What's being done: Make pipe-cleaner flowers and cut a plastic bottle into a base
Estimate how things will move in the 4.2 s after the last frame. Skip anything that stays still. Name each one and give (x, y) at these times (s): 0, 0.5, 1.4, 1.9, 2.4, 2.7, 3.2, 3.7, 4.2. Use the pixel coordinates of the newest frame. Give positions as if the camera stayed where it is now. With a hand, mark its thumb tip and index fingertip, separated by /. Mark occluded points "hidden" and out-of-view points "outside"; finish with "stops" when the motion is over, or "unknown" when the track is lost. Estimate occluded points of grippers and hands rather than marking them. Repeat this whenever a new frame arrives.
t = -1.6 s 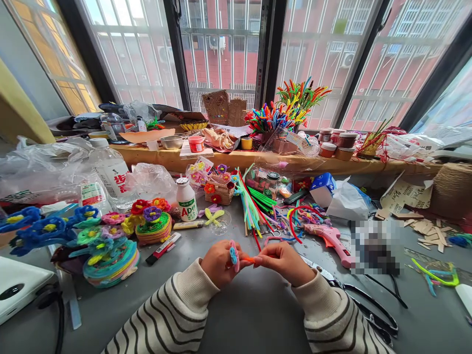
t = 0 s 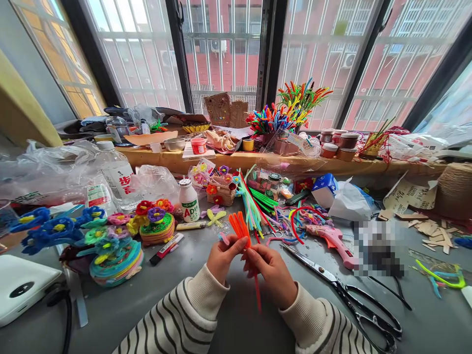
orange pipe cleaner: (243, 237) (257, 248) (262, 249) (264, 250) (266, 249) (267, 252) (267, 257) (272, 238) (263, 245)
left hand: (246, 240)/(244, 248) (262, 259)/(261, 259) (263, 264)/(261, 269) (262, 267)/(261, 273) (258, 267)/(259, 272) (258, 272)/(259, 277) (262, 284)/(263, 288) (255, 257)/(257, 242) (252, 246)/(248, 249)
right hand: (249, 251)/(243, 263) (257, 244)/(261, 253) (263, 239)/(264, 249) (258, 246)/(264, 261) (258, 246)/(267, 264) (258, 252)/(272, 266) (259, 261)/(274, 274) (271, 231)/(270, 251) (259, 241)/(259, 258)

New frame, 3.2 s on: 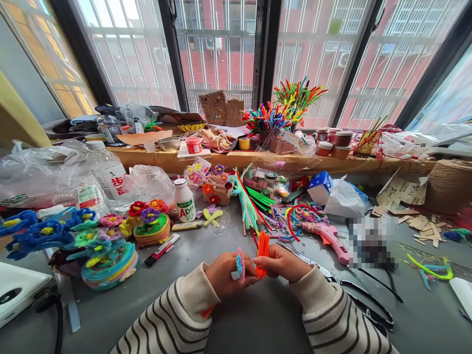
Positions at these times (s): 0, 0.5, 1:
orange pipe cleaner: (263, 256) (268, 236) (259, 244)
left hand: (258, 282)/(259, 286) (251, 255)/(254, 240) (248, 244)/(244, 248)
right hand: (255, 259)/(270, 272) (267, 229)/(266, 249) (254, 239)/(255, 257)

